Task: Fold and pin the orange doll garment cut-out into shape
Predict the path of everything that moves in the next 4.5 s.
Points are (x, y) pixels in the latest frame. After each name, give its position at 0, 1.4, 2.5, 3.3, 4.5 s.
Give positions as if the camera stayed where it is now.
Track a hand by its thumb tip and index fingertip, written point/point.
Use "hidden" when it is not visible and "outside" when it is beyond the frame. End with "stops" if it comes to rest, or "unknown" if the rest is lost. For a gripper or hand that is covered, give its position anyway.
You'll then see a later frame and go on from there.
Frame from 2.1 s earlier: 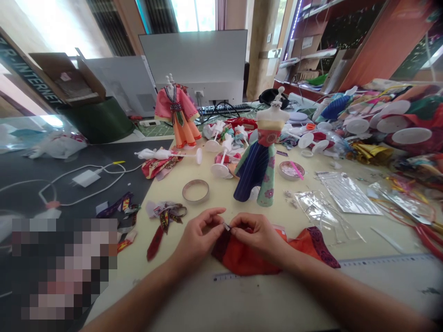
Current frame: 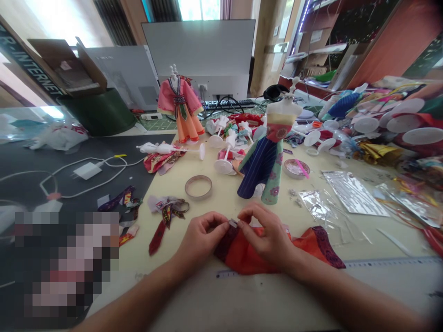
orange doll garment with purple cuffs: (263, 262) (269, 260) (267, 261) (271, 247) (259, 256)
left hand: (231, 225)/(229, 228) (232, 228)/(234, 232) (232, 223)/(229, 228) (223, 215)/(220, 221) (220, 218)/(215, 221)
right hand: (240, 222)/(240, 226) (240, 230)/(234, 233) (245, 225)/(242, 234) (328, 164)/(319, 168) (235, 231)/(235, 236)

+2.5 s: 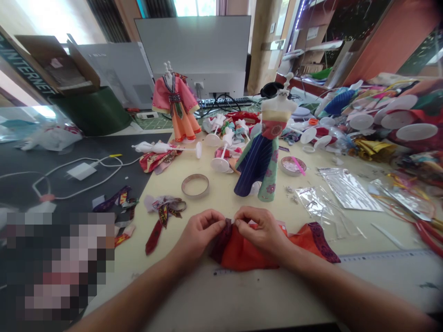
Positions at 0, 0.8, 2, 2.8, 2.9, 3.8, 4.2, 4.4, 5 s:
orange doll garment with purple cuffs: (263, 257) (267, 244) (255, 253) (257, 256) (257, 256) (257, 258) (255, 253) (253, 258) (253, 259)
left hand: (229, 221)/(225, 226) (220, 214)/(217, 219) (216, 216)/(212, 219) (231, 230)/(227, 231) (231, 229)/(227, 230) (230, 230)/(228, 232) (228, 229)/(227, 231) (231, 230)/(230, 232) (230, 234)/(231, 237)
right hand: (241, 223)/(239, 231) (323, 160)/(315, 164) (232, 228)/(232, 233) (232, 230)/(231, 238) (232, 230)/(232, 239) (231, 233)/(233, 240) (237, 234)/(238, 241) (235, 235)/(233, 244) (236, 234)/(233, 244)

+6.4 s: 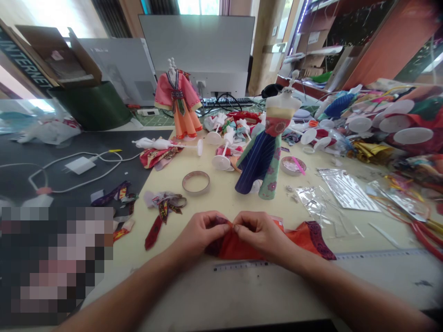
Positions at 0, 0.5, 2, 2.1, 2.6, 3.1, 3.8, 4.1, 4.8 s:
left hand: (233, 226)/(231, 229) (231, 224)/(229, 226) (232, 227)/(231, 229) (231, 226)/(230, 229) (229, 224)/(228, 227) (227, 221)/(227, 221) (227, 223)/(231, 223) (227, 222)/(230, 223) (225, 221)/(228, 226)
right hand: (238, 228)/(236, 237) (241, 222)/(236, 223) (238, 230)/(238, 236) (238, 230)/(237, 236) (236, 230)/(234, 236) (236, 226)/(236, 232) (236, 223)/(234, 230) stops

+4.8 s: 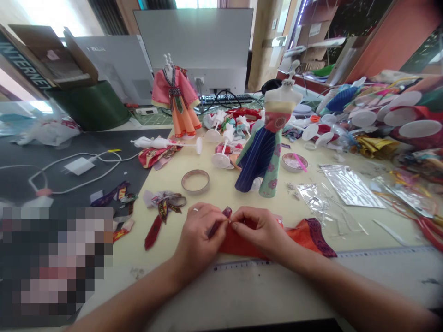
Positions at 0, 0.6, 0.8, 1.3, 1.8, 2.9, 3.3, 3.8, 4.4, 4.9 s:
left hand: (224, 220)/(227, 225) (225, 223)/(229, 228) (224, 221)/(226, 229) (223, 220)/(226, 227) (222, 216)/(226, 225) (225, 227)/(227, 233) stops
right hand: (235, 224)/(231, 231) (236, 225)/(231, 231) (236, 224)/(231, 230) (235, 223)/(231, 230) (235, 223)/(232, 228) (237, 229)/(236, 235) (239, 230)/(233, 235) (240, 231)/(235, 236) (241, 232)/(234, 236) (234, 229)/(237, 237)

